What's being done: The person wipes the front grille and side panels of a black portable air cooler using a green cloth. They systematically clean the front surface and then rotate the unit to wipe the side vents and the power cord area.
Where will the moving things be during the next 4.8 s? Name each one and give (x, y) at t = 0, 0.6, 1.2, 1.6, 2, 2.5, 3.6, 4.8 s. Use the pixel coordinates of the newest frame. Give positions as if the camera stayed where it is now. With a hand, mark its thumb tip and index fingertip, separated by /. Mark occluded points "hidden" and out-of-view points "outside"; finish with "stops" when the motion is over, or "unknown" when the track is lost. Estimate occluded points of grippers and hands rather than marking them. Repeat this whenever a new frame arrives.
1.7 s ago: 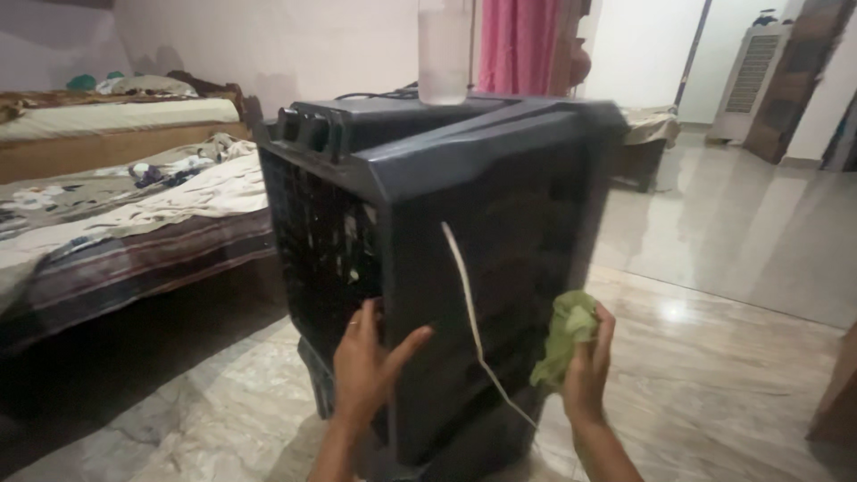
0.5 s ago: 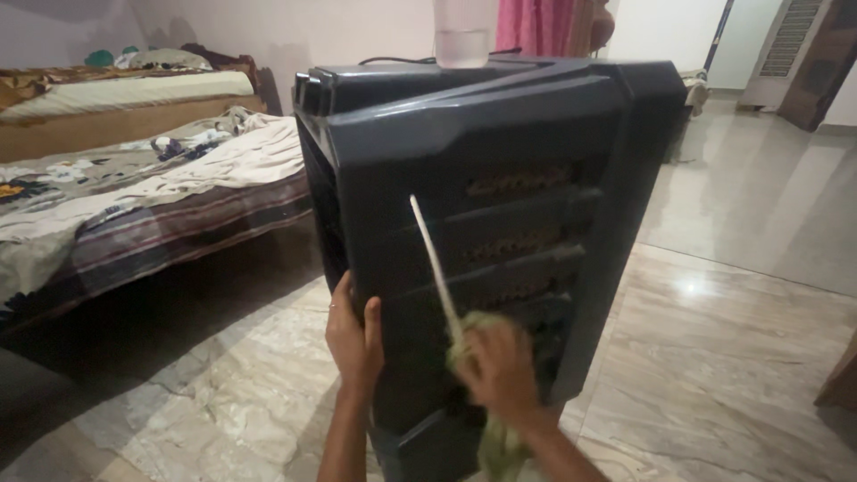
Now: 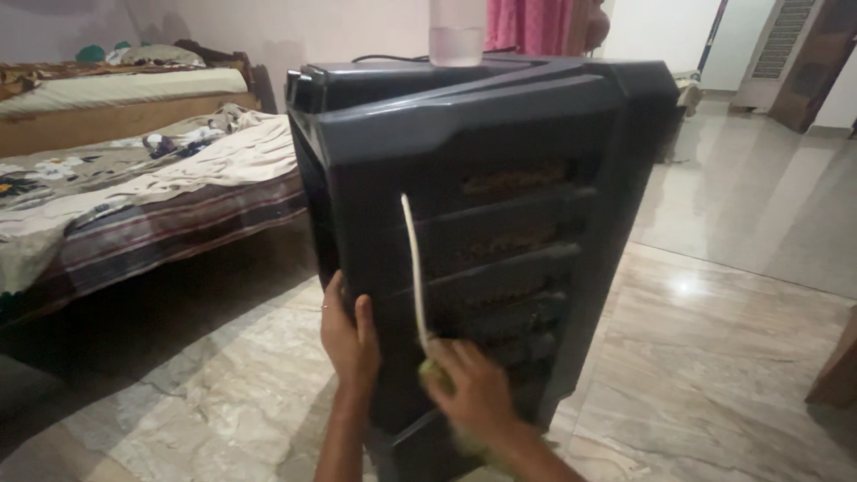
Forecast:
green cloth: (449, 399) (524, 403) (526, 406) (474, 429) (534, 404) (549, 399) (410, 463) (527, 391)
right hand: (425, 380)/(433, 341) (502, 347)/(511, 304) (539, 327)/(543, 293) (464, 361)/(464, 340) (556, 321)/(545, 294) (547, 341)/(555, 323) (397, 396)/(395, 376) (520, 342)/(530, 297)

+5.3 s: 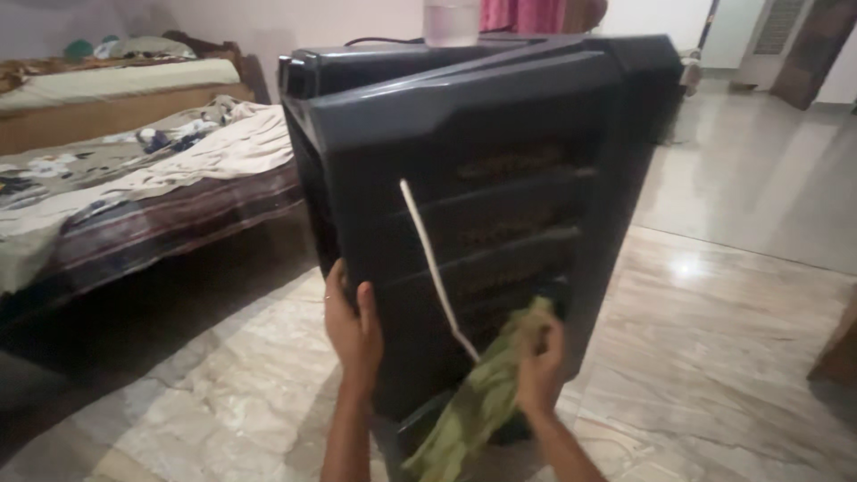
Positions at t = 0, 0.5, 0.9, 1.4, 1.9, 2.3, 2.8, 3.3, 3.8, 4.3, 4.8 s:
green cloth: (487, 391) (470, 416) (484, 413) (493, 419) (453, 410) (509, 410) (396, 460) (525, 405) (542, 421) (534, 408) (529, 406)
right hand: (520, 327)/(534, 310) (452, 358)/(457, 340) (508, 333)/(508, 326) (523, 351)/(521, 326) (464, 380)/(463, 357) (532, 346)/(529, 326) (402, 420)/(394, 400) (545, 343)/(544, 321) (553, 361)/(558, 350) (534, 344)/(548, 321) (518, 374)/(552, 326)

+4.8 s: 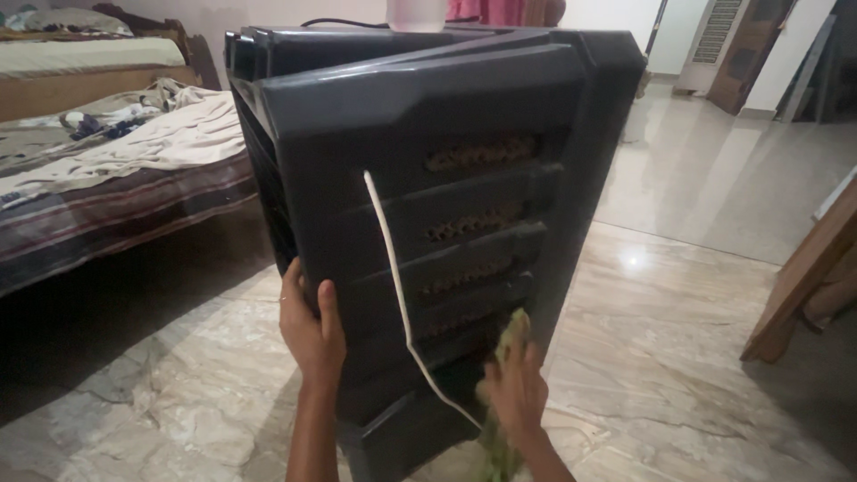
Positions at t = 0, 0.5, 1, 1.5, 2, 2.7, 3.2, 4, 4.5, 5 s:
green cloth: (501, 399) (508, 402) (462, 416) (485, 444) (482, 445) outside outside (489, 437) (483, 434) (492, 437)
left hand: (327, 281)/(300, 259) (330, 276)/(304, 257) (329, 279)/(303, 260) (342, 349)/(288, 335) (348, 377)/(315, 361) (347, 383)/(316, 362) stops
right hand: (489, 368)/(523, 319) (503, 346)/(522, 310) (451, 381)/(466, 335) (491, 396)/(509, 351) (492, 415)/(493, 360) (441, 438)/(435, 389) (382, 462)/(387, 450) (510, 397)/(508, 355) (496, 396)/(514, 349) (497, 388)/(515, 348)

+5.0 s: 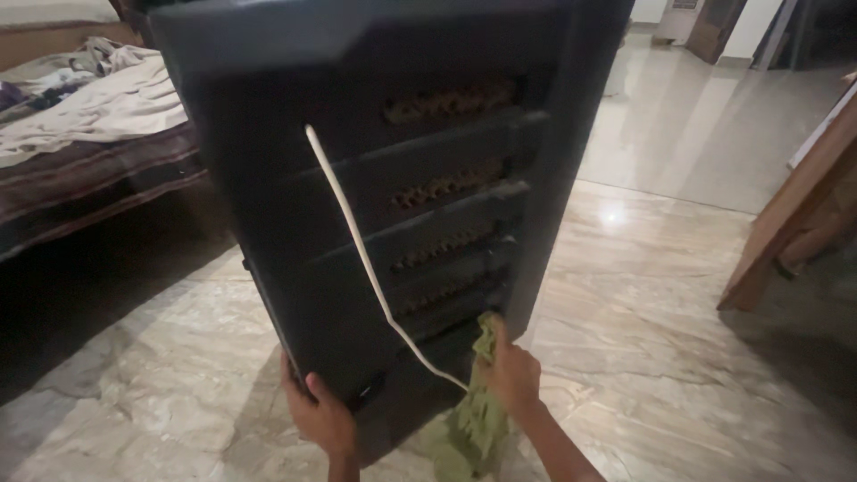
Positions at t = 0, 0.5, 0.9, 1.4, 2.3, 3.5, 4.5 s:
green cloth: (478, 408) (469, 409) (458, 387) (436, 415) (428, 434) (467, 415) (400, 452)
right hand: (481, 359)/(498, 316) (493, 360)/(511, 339) (451, 389)/(453, 365) (408, 424)/(413, 394) (437, 387)/(446, 380) (486, 350)/(488, 351) (401, 412)/(403, 399)

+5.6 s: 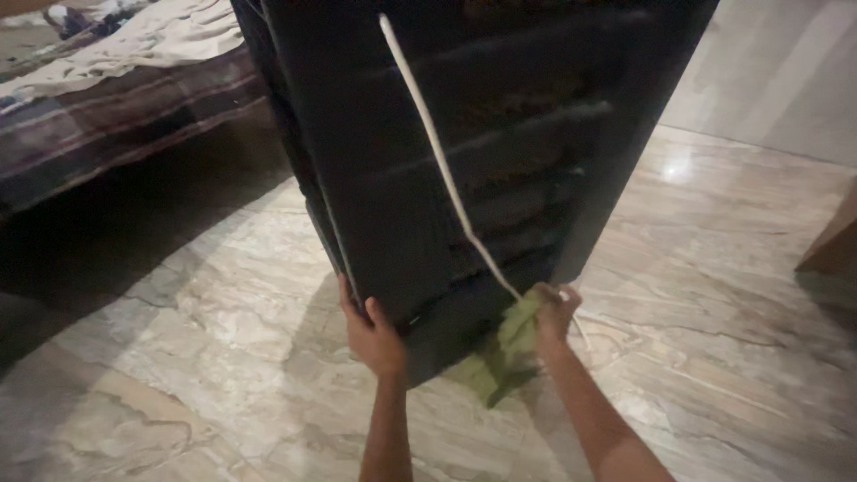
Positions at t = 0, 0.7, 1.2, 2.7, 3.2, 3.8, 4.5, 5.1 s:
green cloth: (509, 345) (516, 240) (592, 50) (485, 141) (572, 203) (401, 211) (509, 217) (427, 256)
black portable air cooler: (453, 141) (466, 189) (454, 97) (457, 113) (458, 105) (462, 109) (465, 112) (473, 116)
left hand: (370, 295)/(341, 276) (359, 306)/(311, 313) (355, 102)/(292, 61) (314, 90)/(298, 80) (298, 86)/(302, 77) (257, 86)/(299, 70) (309, 90)/(293, 54) (312, 95)/(288, 67)
right hand: (536, 296)/(554, 290) (537, 221)/(579, 160) (569, 76)/outside (468, 96)/(459, 57) (642, 38)/(621, 27) (430, 116)/(410, 105) (537, 169)/(545, 118) (459, 208)/(446, 198)

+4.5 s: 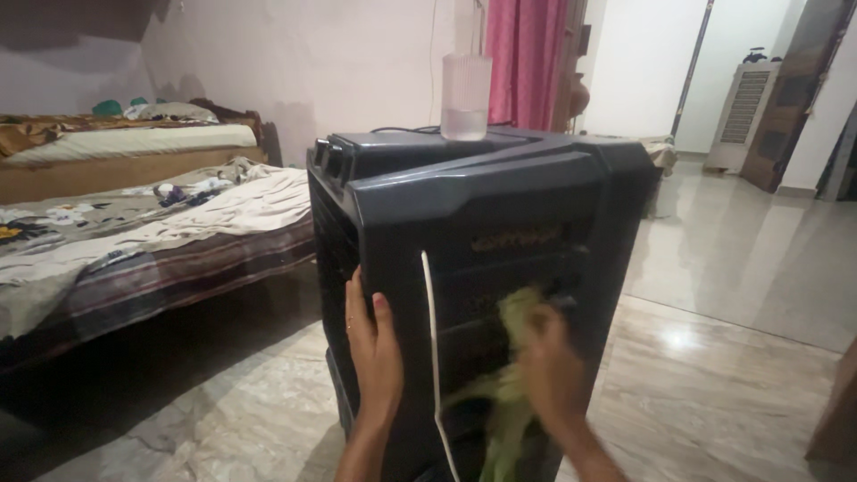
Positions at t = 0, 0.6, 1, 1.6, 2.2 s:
green cloth: (509, 382) (440, 413) (510, 401) (537, 395) (543, 417)
left hand: (377, 292)/(366, 265) (377, 294)/(359, 270) (380, 295)/(356, 270) (375, 291)/(356, 270) (389, 329)/(346, 299)
right hand: (530, 342)/(533, 305) (468, 371)/(457, 362) (507, 352)/(503, 335) (578, 326)/(562, 301) (543, 373)/(558, 338)

